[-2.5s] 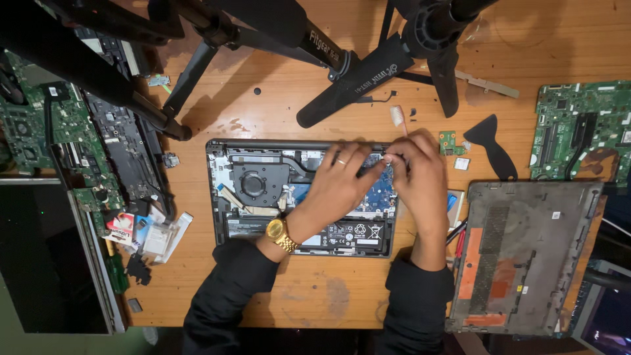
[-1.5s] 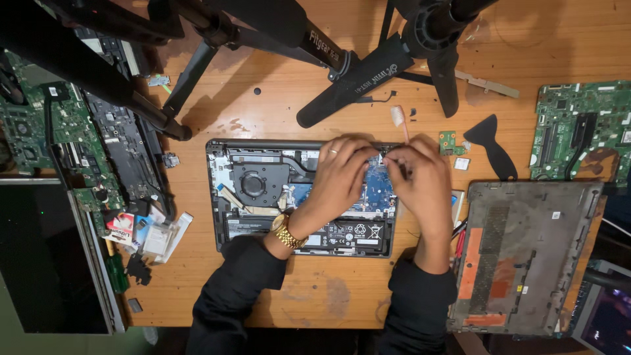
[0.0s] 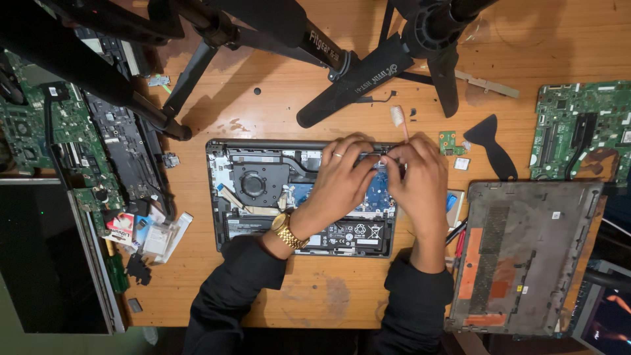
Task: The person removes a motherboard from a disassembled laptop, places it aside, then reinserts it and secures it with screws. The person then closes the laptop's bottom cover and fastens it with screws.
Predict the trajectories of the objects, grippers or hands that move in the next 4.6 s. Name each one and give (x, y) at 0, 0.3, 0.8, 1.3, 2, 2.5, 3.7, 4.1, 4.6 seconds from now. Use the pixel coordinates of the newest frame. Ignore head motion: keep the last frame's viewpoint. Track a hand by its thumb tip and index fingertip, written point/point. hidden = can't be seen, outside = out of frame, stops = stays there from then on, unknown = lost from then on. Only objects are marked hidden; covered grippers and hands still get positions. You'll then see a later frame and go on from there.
left hand: (376, 175)/(376, 158) (372, 183)/(382, 170) (370, 180)/(381, 163) (362, 165)/(365, 155) (307, 206)/(309, 199) (312, 209)/(313, 199) (310, 213)/(313, 203) (300, 220)/(304, 213) (302, 222)/(309, 219)
right hand: (385, 158)/(393, 158) (385, 156)/(392, 156) (390, 160)/(393, 157) (404, 163)/(403, 156) (333, 223)/(327, 212) (327, 229)/(323, 215) (327, 229)/(322, 216) (325, 228)/(321, 218) (423, 229)/(430, 220)

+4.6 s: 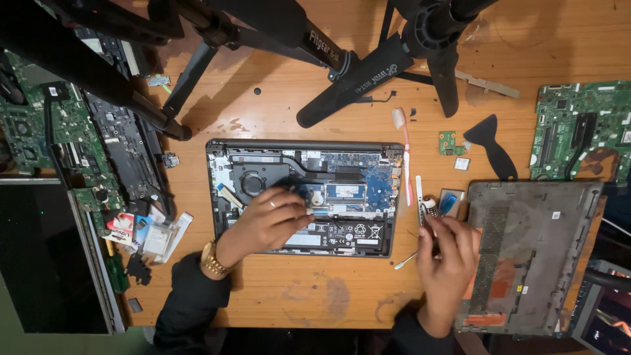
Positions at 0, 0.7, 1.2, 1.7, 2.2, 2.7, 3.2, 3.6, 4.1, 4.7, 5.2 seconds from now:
screwdriver with stars-and-stripes handle: (433, 217) (433, 217) (433, 217) (433, 217) (433, 217) (433, 217) (433, 217) (433, 217) (447, 234) (466, 276) (442, 253)
left hand: (302, 222)/(309, 219) (314, 220)/(325, 208) (324, 219)/(325, 208) (321, 218)/(328, 208) (323, 219)/(328, 209) (324, 221)/(331, 209) (326, 228)/(332, 216) (321, 229)/(336, 218) (320, 228)/(334, 217) (355, 224)/(364, 220) (394, 226)/(400, 224)
right hand: (424, 230)/(431, 221) (339, 215)/(340, 207) (339, 228)/(341, 217) (348, 233)/(343, 219) (350, 233)/(343, 217) (344, 217)/(353, 214) (344, 219)/(345, 215) (411, 212)/(418, 214) (437, 232)/(454, 224) (462, 273)/(487, 254) (436, 265)/(475, 254)

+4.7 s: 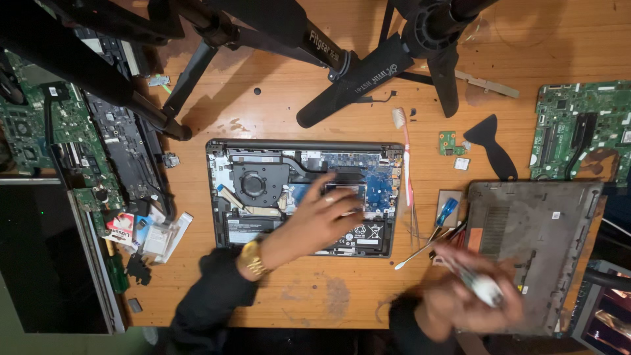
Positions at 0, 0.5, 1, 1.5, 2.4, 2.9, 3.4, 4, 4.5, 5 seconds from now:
screwdriver with stars-and-stripes handle: (467, 276) (444, 253) (431, 243) (434, 251) (435, 263) (444, 260) (430, 255) (480, 253) (461, 237) (444, 250)
left hand: (356, 224)/(365, 220) (395, 226)/(401, 225) (398, 223)/(401, 219) (394, 229)/(400, 217) (391, 225)/(396, 218) (384, 220)/(398, 220) (385, 218)/(396, 219) (377, 214)/(415, 198) (394, 218)/(408, 208) (396, 217)/(404, 207)
right hand: (463, 273)/(488, 254) (437, 265)/(477, 255) (399, 222)/(403, 215) (401, 229)/(408, 224) (399, 235)/(409, 231) (405, 232)/(408, 226) (397, 238)/(408, 224) (438, 227)/(442, 220) (422, 216)/(424, 211) (414, 220)/(413, 215)

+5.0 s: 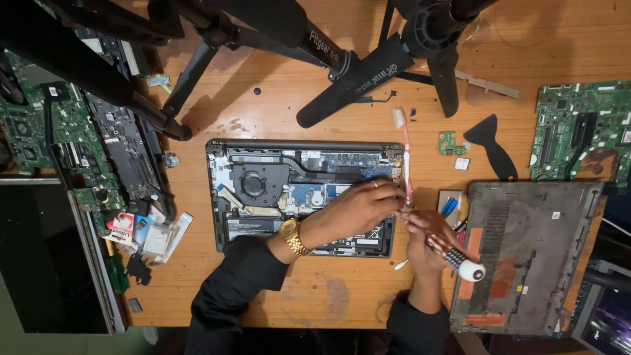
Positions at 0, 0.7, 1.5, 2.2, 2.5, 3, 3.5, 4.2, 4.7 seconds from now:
screwdriver with stars-and-stripes handle: (444, 250) (440, 255) (446, 258) (444, 266) (446, 287) (366, 264) (308, 238) (310, 252) (310, 253)
left hand: (395, 217)/(403, 207) (390, 216)/(402, 213) (389, 219)/(400, 214) (395, 227)/(400, 221) (382, 229)/(390, 228) (309, 218)/(312, 207) (305, 221)/(305, 212) (306, 223)/(304, 215) (303, 216)/(305, 215)
right hand: (413, 220)/(413, 215) (406, 221)/(413, 221) (406, 225)/(415, 222) (408, 232)/(419, 231) (400, 245)/(404, 241) (326, 230)/(327, 224) (298, 224)/(309, 219) (295, 236)/(309, 229) (303, 233)/(305, 229)

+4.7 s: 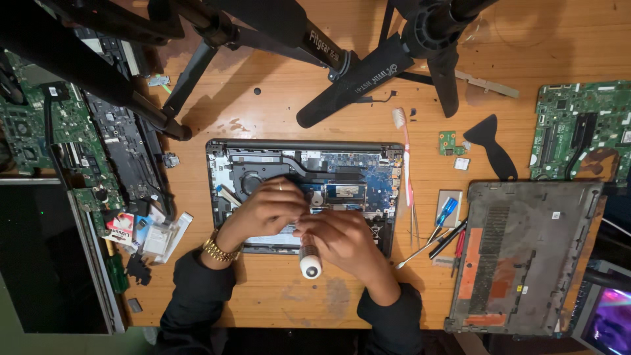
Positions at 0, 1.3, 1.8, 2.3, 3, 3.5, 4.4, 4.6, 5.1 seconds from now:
screwdriver with stars-and-stripes handle: (309, 251) (306, 257) (300, 260) (303, 254) (302, 256) (304, 256) (390, 272) (376, 238) (363, 219)
left hand: (302, 215)/(304, 214) (306, 220)/(305, 217) (302, 226)/(303, 222) (303, 225)/(304, 220) (303, 221)/(303, 217) (302, 224)/(304, 217) (304, 198)/(305, 191) (310, 193)/(309, 169) (309, 193)/(308, 170)
right hand: (302, 232)/(304, 228) (296, 240)/(303, 231) (302, 241)/(301, 233) (302, 234)/(303, 232) (299, 236)/(303, 232) (302, 237)/(303, 234) (352, 251)/(343, 239) (368, 212)/(356, 203) (345, 204)/(342, 203)

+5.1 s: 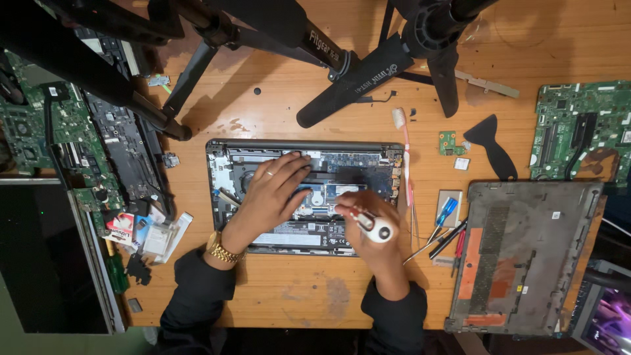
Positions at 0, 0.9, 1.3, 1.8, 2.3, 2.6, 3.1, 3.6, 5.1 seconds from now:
screwdriver with stars-and-stripes handle: (363, 219) (410, 200) (393, 199) (363, 203) (371, 200) (379, 204) (437, 187) (423, 172) (423, 172)
gray laptop bottom cover with copper patches: (524, 257) (524, 257) (524, 257) (524, 257) (524, 257) (524, 257) (524, 257) (524, 257) (547, 258)
left hand: (309, 193)/(309, 169) (305, 189)/(308, 169) (328, 188)/(325, 166) (342, 171)/(355, 161) (349, 169)/(355, 158) (361, 176)/(361, 158) (372, 204)/(371, 168) (367, 214)/(367, 173) (369, 214)/(366, 173)
right hand: (345, 203)/(342, 202) (384, 178)/(382, 173) (369, 181)/(366, 180) (352, 185)/(356, 171) (354, 175)/(358, 167) (359, 186)/(363, 176) (431, 210)/(440, 198) (434, 232)/(443, 227) (493, 309)/(507, 304)

